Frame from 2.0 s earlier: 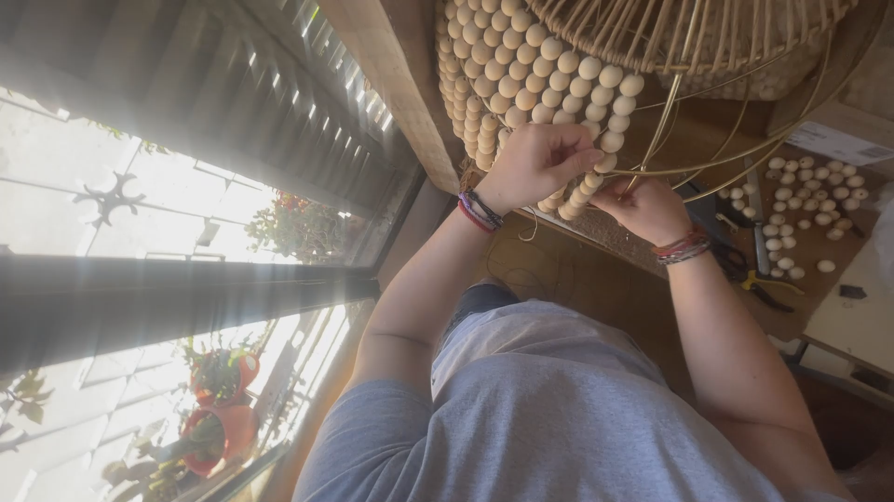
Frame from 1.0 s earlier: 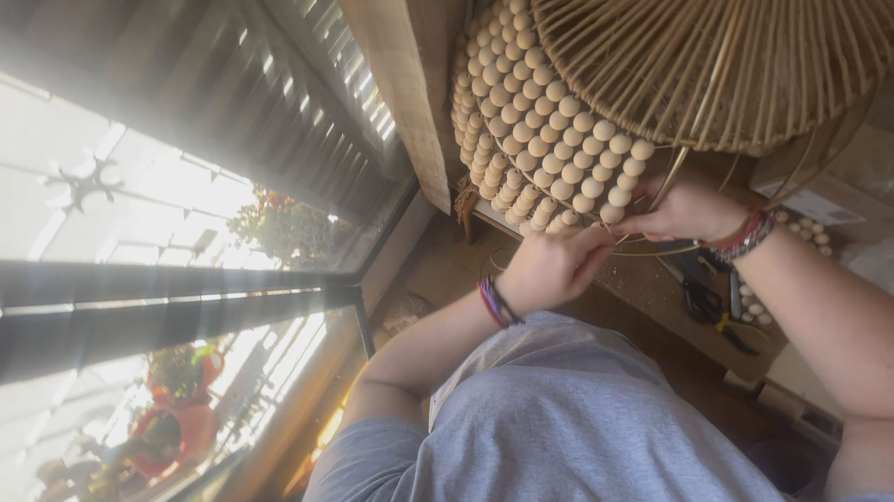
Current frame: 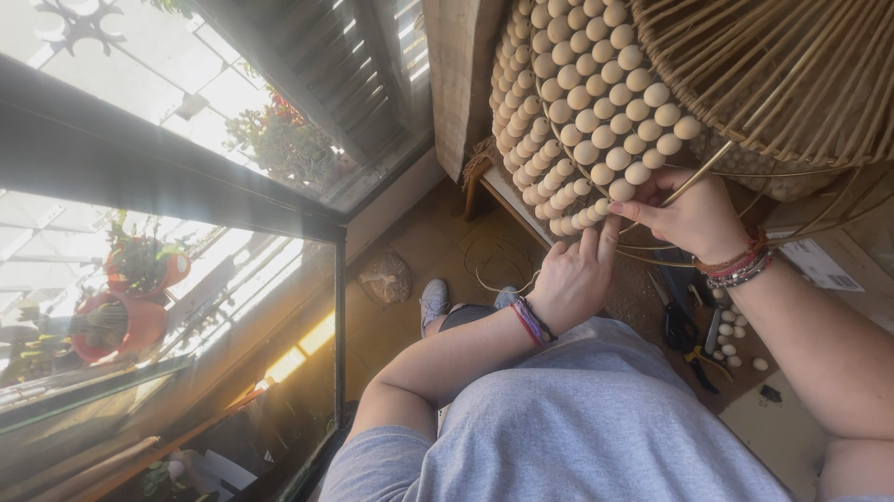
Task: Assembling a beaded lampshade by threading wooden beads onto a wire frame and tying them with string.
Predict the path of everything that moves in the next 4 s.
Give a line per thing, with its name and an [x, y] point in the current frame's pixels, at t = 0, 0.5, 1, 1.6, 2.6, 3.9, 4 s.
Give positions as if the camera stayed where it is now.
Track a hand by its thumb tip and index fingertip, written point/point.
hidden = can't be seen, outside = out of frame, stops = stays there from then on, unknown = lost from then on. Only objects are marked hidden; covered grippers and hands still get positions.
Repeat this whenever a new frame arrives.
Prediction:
beaded wire lampshade: [698, 105] [695, 105] [692, 112] [685, 110] [740, 65] [769, 62] [772, 60]
length of jute twine: [615, 227] [620, 219] [624, 223] [620, 226] [648, 198] [718, 158] [719, 152]
left hand: [607, 258]/[613, 209] [614, 255]/[620, 208] [607, 275]/[629, 213] [557, 213]/[570, 176] [705, 93]/[744, 48] [786, 99]/[760, 75] [791, 76]/[771, 74]
right hand: [613, 206]/[636, 212] [638, 204]/[616, 184] [624, 205]/[606, 168] [651, 174]/[650, 157] [702, 152]/[712, 125] [720, 157]/[725, 161] [718, 164]/[722, 171]

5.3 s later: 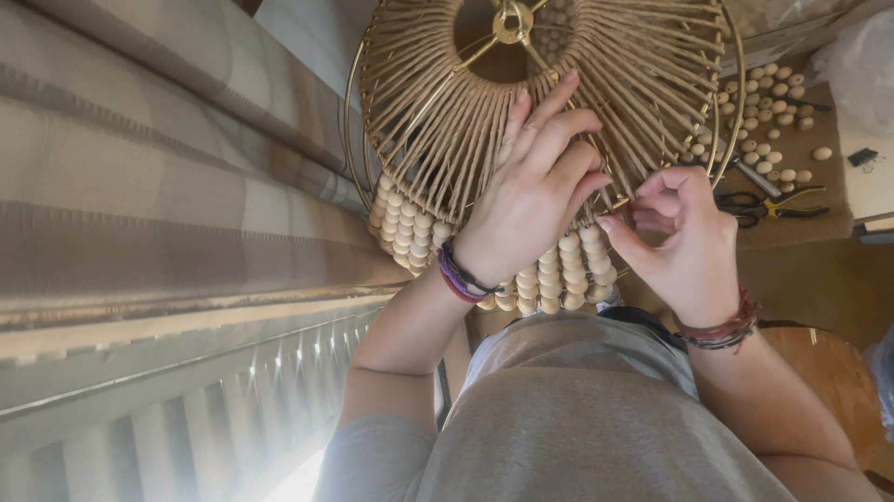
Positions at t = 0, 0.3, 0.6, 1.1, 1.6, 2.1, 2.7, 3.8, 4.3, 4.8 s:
beaded wire lampshade: [538, 125] [538, 119] [535, 116] [534, 113] [534, 112] [553, 108] [576, 128] [554, 157] [557, 167] [557, 132]
length of jute twine: [612, 204] [615, 205] [614, 204] [616, 203] [616, 200] [613, 171] [627, 187] [673, 205] [672, 228] [668, 242]
left hand: [605, 175]/[586, 177] [609, 180]/[586, 183] [612, 186]/[585, 187] [609, 189]/[584, 192] [608, 190]/[590, 189] [615, 166]/[597, 173] [643, 175]/[629, 168] [708, 278]/[697, 268] [711, 297]/[703, 278] [706, 343]/[705, 334]
right hand: [602, 222]/[650, 193] [605, 225]/[654, 197] [604, 228]/[655, 204] [602, 231]/[656, 204] [602, 223]/[655, 197] [610, 223]/[589, 197] [613, 211]/[604, 209] [614, 211]/[563, 192] [615, 195]/[632, 207] [627, 155]/[612, 159]

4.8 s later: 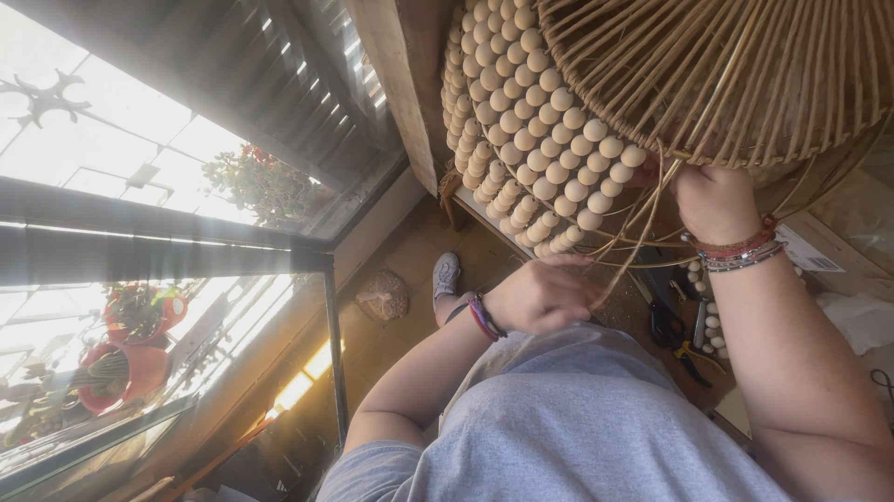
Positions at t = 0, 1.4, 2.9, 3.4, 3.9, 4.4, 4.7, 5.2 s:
beaded wire lampshade: [664, 91] [650, 116] [656, 107] [660, 100] [658, 98] [661, 99] [661, 95] [664, 90]
length of jute twine: [636, 244] [582, 249] [604, 265] [604, 272] [603, 250] [597, 246] [581, 250] [616, 224]
left hand: [585, 317]/[584, 322] [536, 302]/[532, 309] [479, 309]/[474, 293] [537, 308]/[521, 306] [583, 289]/[582, 290] [584, 308]/[579, 297] [607, 231]/[646, 206] [614, 174]/[651, 184]
right hand: [682, 165]/[666, 160] [655, 154]/[655, 186] [661, 159]/[655, 175] [658, 163]/[655, 192] [655, 164]/[654, 192] [660, 162]/[653, 188] [661, 166]/[655, 193] [654, 163]/[653, 198]

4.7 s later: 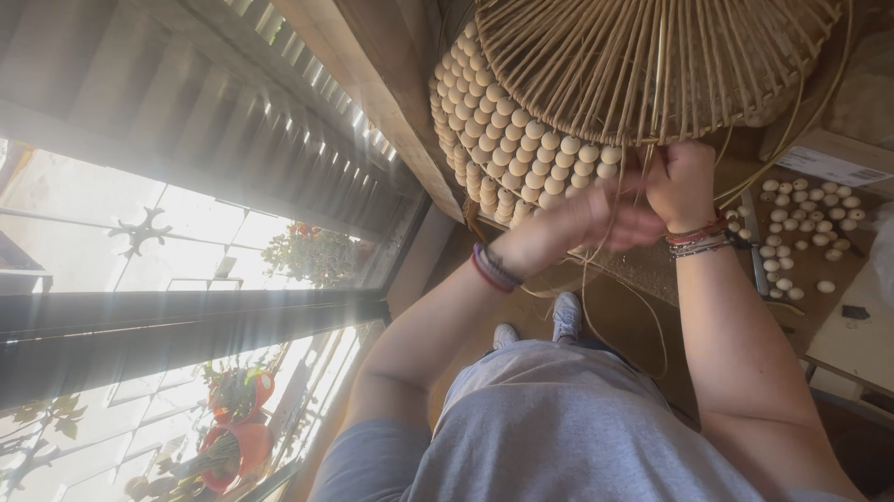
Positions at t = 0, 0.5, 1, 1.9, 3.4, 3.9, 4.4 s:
beaded wire lampshade: [633, 91] [633, 86] [635, 88] [635, 84] [636, 80] [635, 76] [641, 69]
length of jute twine: [601, 244] [624, 213] [627, 211] [638, 232] [632, 211] [634, 203] [640, 187]
left hand: [612, 224]/[644, 192] [600, 176]/[641, 172] [614, 201]/[646, 189] [612, 283]/[651, 251] [596, 293]/[613, 269] [633, 166]/[628, 146] [632, 145]/[638, 128]
right hand: [653, 149]/[657, 174] [646, 149]/[657, 179] [655, 151]/[663, 177] [649, 148]/[658, 174] [646, 145]/[661, 172] [638, 142]/[651, 164] [624, 164]/[623, 152]

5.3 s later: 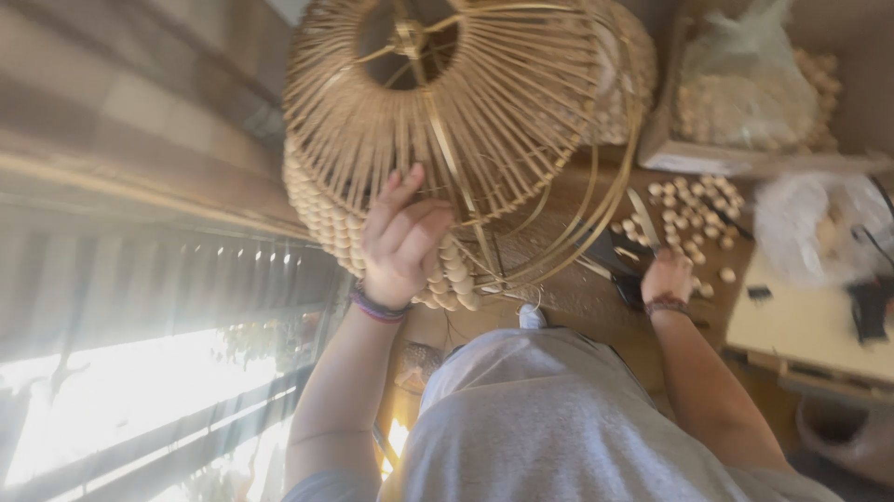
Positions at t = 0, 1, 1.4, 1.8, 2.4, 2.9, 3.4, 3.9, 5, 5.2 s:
beaded wire lampshade: [454, 132] [408, 142] [397, 137] [396, 129] [382, 120] [393, 112] [405, 114] [418, 117] [402, 110] [406, 103]
length of jute twine: [468, 230] [491, 136] [484, 140] [487, 134] [461, 131] [470, 130] [486, 130] [502, 129] [482, 129] [487, 125]
knife with gray handle: [648, 230] [519, 294] [438, 244] [433, 233] [445, 233] [449, 225] [456, 239] [459, 249] [447, 223] [480, 227]
left hand: [450, 218]/[454, 213] [451, 148]/[437, 138] [438, 141]/[425, 134] [441, 136]/[424, 134] [424, 128]/[401, 135] [427, 130]/[404, 132] [430, 121]/[408, 129] [442, 126]/[420, 129] [438, 122]/[413, 126] [439, 116]/[412, 123]
right hand: [658, 260]/[664, 254] [556, 317]/[546, 302] [488, 279]/[502, 283] [474, 279]/[492, 278] [512, 289]/[506, 272] [497, 271]/[518, 278] [489, 273]/[499, 286] [495, 289]/[496, 290] [532, 248]/[523, 249] [563, 257]/[552, 260]

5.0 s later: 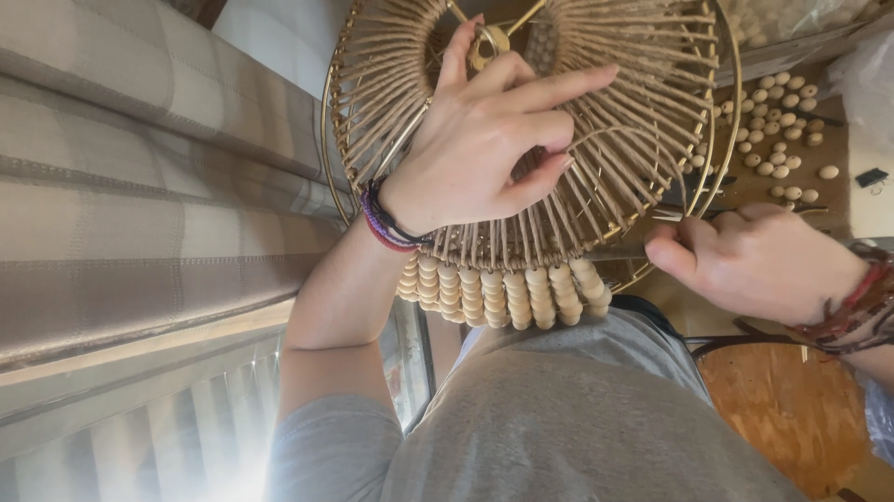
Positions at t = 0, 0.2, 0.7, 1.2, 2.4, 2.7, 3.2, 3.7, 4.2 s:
beaded wire lampshade: [524, 146] [529, 137] [555, 120] [573, 138] [533, 157] [533, 133] [539, 135] [541, 159] [541, 135]
length of jute twine: [643, 132] [651, 125] [650, 115] [630, 112] [600, 253] [604, 226] [614, 233] [621, 243] [609, 213]
knife with gray handle: [626, 254] [661, 243] [731, 155] [760, 285] stops
left hand: [575, 143]/[544, 160] [577, 137]/[544, 156] [574, 142]/[544, 156] [577, 142]/[575, 134] [652, 314]/[655, 303] [641, 267]/[639, 264] [656, 296]/[655, 284] [584, 262]/[550, 250] [604, 243]/[555, 212]
right hand: [683, 236]/[676, 241] [721, 232]/[709, 240] [735, 172]/[727, 134] [747, 124]/[724, 132] [603, 184]/[567, 203] [612, 155]/[640, 157] [595, 156]/[571, 132] [566, 175]/[539, 144] [580, 172]/[548, 162]

